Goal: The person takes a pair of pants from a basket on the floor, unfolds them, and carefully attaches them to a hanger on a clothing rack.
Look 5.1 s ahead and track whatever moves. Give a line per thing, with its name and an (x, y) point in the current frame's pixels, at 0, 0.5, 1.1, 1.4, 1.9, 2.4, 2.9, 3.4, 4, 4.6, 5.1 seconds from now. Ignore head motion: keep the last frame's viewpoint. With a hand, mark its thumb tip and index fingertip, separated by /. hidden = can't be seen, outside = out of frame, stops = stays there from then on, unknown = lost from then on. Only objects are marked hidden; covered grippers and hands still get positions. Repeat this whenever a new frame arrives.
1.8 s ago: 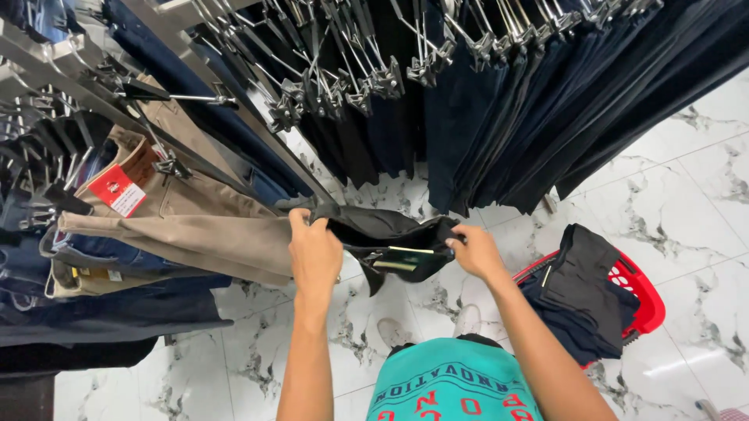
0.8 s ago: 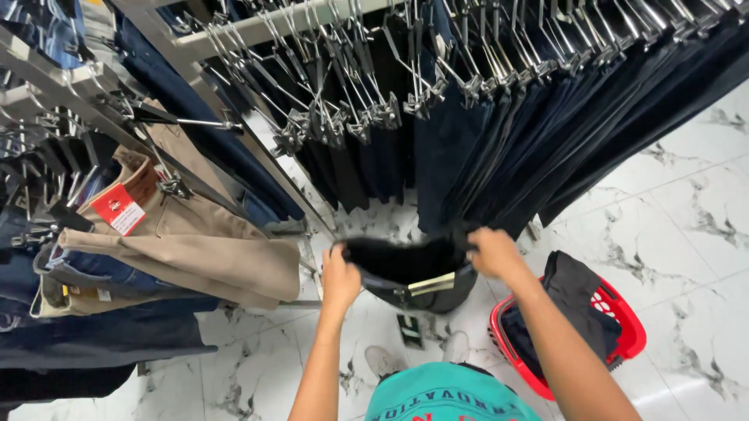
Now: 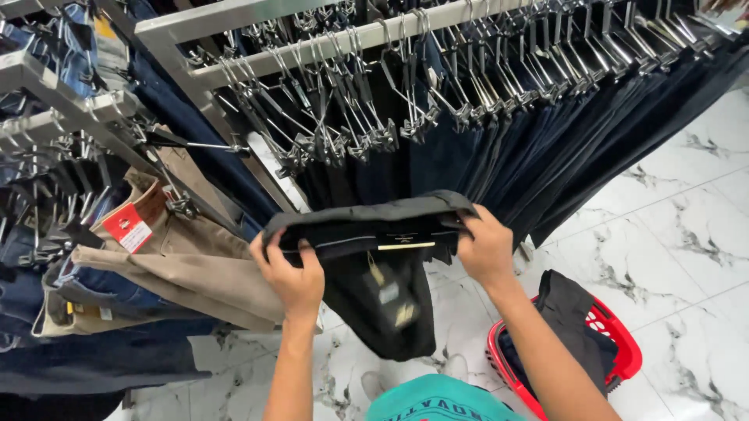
black pants with tags: (377, 263) (399, 279) (361, 291) (358, 297) (375, 271) (433, 228) (461, 211) (441, 215) (405, 203) (393, 205) (415, 220)
left hand: (302, 246)/(293, 229) (384, 279)/(368, 253) (350, 290)/(342, 293) (335, 300)/(320, 306) (387, 268)/(376, 276) (436, 223)/(444, 216) (456, 186)/(461, 178) (367, 223)/(361, 218) (335, 216)/(336, 209) (385, 222)/(364, 178) (416, 208)/(419, 192)
right hand: (464, 226)/(452, 221) (426, 248)/(427, 261) (404, 290)/(411, 263) (414, 281)/(411, 278) (411, 260)/(409, 230) (443, 215)/(442, 208) (469, 197)/(458, 180) (488, 180)/(483, 172) (465, 150)/(471, 167) (425, 165)/(442, 181) (429, 198)/(430, 186)

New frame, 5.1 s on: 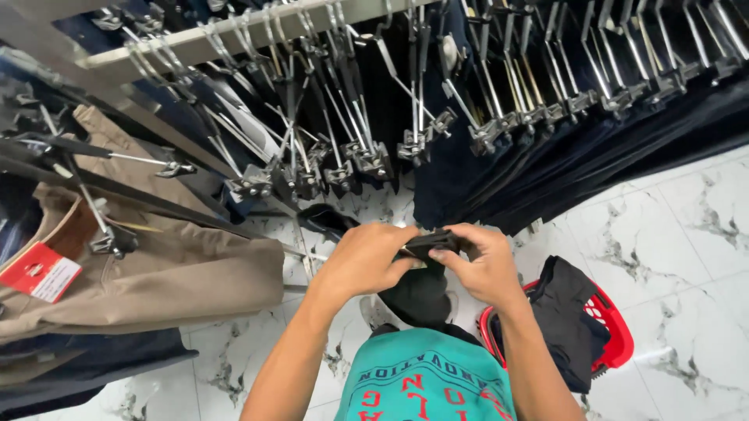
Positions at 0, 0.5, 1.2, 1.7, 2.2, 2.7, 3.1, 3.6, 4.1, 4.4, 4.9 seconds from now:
black pants with tags: (412, 278) (422, 270) (410, 261) (396, 259) (390, 257) (402, 254) (399, 248) (395, 260) (414, 260) (424, 272) (423, 278)
left hand: (413, 266)/(421, 237) (425, 248)/(435, 233) (399, 231)/(416, 231) (375, 220)/(396, 223) (347, 219)/(366, 221) (375, 220)/(393, 224) (372, 224)/(388, 229) (377, 224)/(383, 230) (402, 226)/(415, 235) (414, 233)/(425, 241) (418, 237)/(437, 243)
right hand: (432, 247)/(436, 231) (437, 252)/(453, 239) (429, 261)/(428, 258) (428, 257)/(422, 245) (446, 262)/(441, 264) (428, 269)/(437, 263) (427, 251)/(420, 224) (432, 264)/(445, 224) (444, 257)/(436, 250) (451, 256)/(439, 221) (448, 242)/(436, 229)

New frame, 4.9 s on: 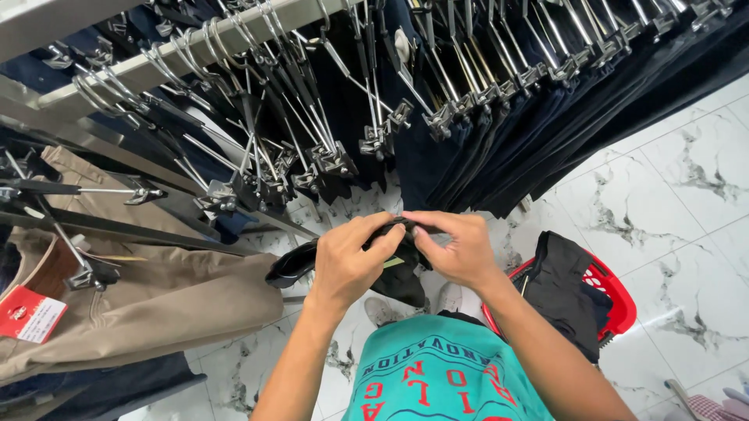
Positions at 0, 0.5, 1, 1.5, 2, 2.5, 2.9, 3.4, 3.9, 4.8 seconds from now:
black pants with tags: (396, 267) (393, 264) (378, 248) (360, 249) (391, 230) (466, 225) (477, 217) (472, 211) (493, 220) (466, 282)
metal clip hanger: (396, 63) (396, 63) (396, 63) (396, 63) (396, 63) (396, 63) (427, 45) (438, 36) (448, 89) (425, 250)
left hand: (384, 227)/(403, 231) (401, 286)/(373, 222) (289, 266)/(287, 264) (261, 257)/(258, 248) (301, 254)/(295, 244) (470, 156)/(420, 98) (455, 122)/(469, 88) (465, 124)/(486, 91) (470, 177)/(495, 152) (440, 249)/(442, 219)
right hand: (416, 228)/(403, 217) (422, 244)/(411, 226) (459, 212)/(461, 198) (449, 215)/(453, 203) (478, 198)/(482, 187) (492, 205)/(491, 192) (499, 199)/(497, 188) (485, 193)/(476, 184) (521, 214)/(503, 201) (484, 266)/(477, 257)

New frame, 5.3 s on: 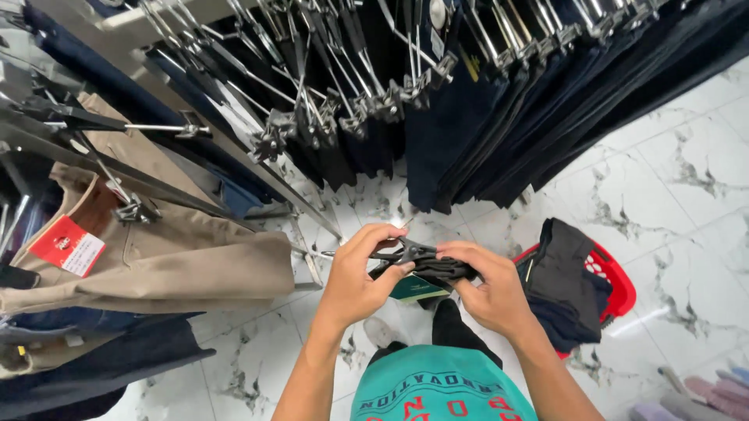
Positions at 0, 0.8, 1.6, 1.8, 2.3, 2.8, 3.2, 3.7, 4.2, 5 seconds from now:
black pants with tags: (427, 276) (382, 326) (414, 293) (419, 294) (418, 295) (412, 299) (412, 297) (415, 308) (472, 277) (463, 263)
metal clip hanger: (369, 251) (315, 287) (337, 264) (346, 268) (343, 262) (347, 267) (352, 261) (383, 242) (448, 201) (483, 203)
left hand: (414, 263)/(403, 233) (373, 300)/(367, 258) (395, 269)/(388, 250) (405, 275)/(398, 259) (404, 270)/(401, 256) (413, 276)/(409, 257) (428, 287)/(426, 239) (443, 263)/(472, 226) (375, 238)/(346, 196) (387, 224)/(386, 196)
right hand: (443, 268)/(439, 256) (398, 307)/(391, 296) (436, 284)/(435, 271) (438, 281)/(435, 266) (440, 267)/(436, 255) (431, 283)/(426, 247) (436, 279)/(431, 249) (454, 262)/(463, 238) (558, 237)/(562, 227) (593, 214)/(579, 220)

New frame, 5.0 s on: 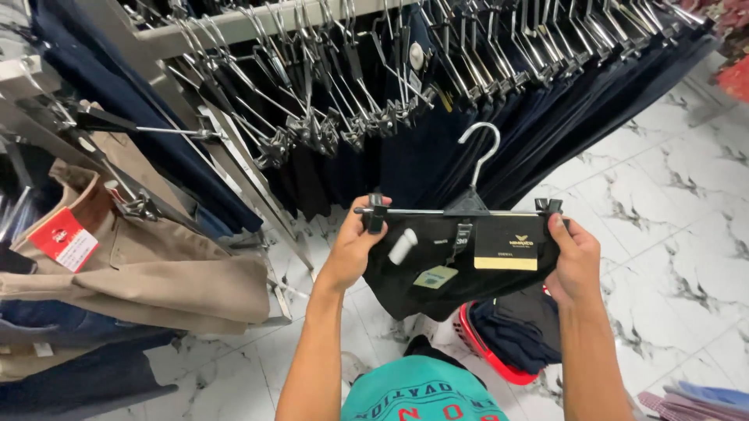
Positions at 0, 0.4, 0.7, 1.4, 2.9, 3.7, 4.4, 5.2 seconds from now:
black pants with tags: (451, 260) (454, 259) (433, 267) (406, 272) (415, 271) (416, 272) (406, 276) (410, 262)
metal clip hanger: (466, 206) (473, 214) (491, 224) (470, 223) (492, 242) (492, 246) (488, 248) (458, 225)
left hand: (384, 224)/(384, 200) (414, 213)/(411, 214) (449, 225)/(441, 218) (374, 214)/(378, 201) (388, 228)/(399, 227) (384, 244)/(394, 243) (394, 249)/(390, 236) (385, 233)/(384, 219)
right hand: (554, 215)/(543, 221) (538, 228)/(553, 222) (449, 223)/(438, 187) (404, 213)/(393, 188) (419, 235)/(426, 215) (424, 235)/(421, 216) (411, 248)/(410, 229) (455, 228)/(450, 229)

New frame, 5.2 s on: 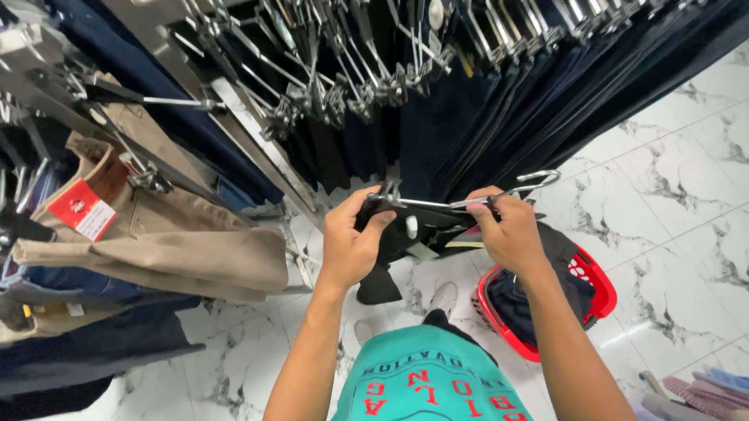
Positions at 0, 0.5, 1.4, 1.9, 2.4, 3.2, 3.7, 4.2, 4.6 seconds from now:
black pants with tags: (415, 240) (439, 262) (421, 238) (412, 235) (413, 240) (382, 250) (383, 251) (372, 253) (382, 255)
metal clip hanger: (468, 202) (428, 210) (398, 173) (378, 169) (373, 179) (322, 196) (321, 195) (283, 200) (297, 197)
left hand: (389, 210)/(388, 195) (427, 220)/(430, 188) (411, 170)/(389, 177) (374, 151)/(378, 170) (360, 150)/(374, 170) (282, 179)/(316, 190) (274, 189)/(311, 198) (233, 189)/(280, 204) (238, 181)/(286, 200)
right hand: (466, 206)/(462, 207) (433, 208)/(439, 225) (474, 247)/(477, 224) (434, 249)/(439, 256) (432, 270)/(435, 242) (418, 260)/(410, 232) (401, 276)/(401, 265) (414, 277)/(415, 274) (432, 270)/(434, 272)

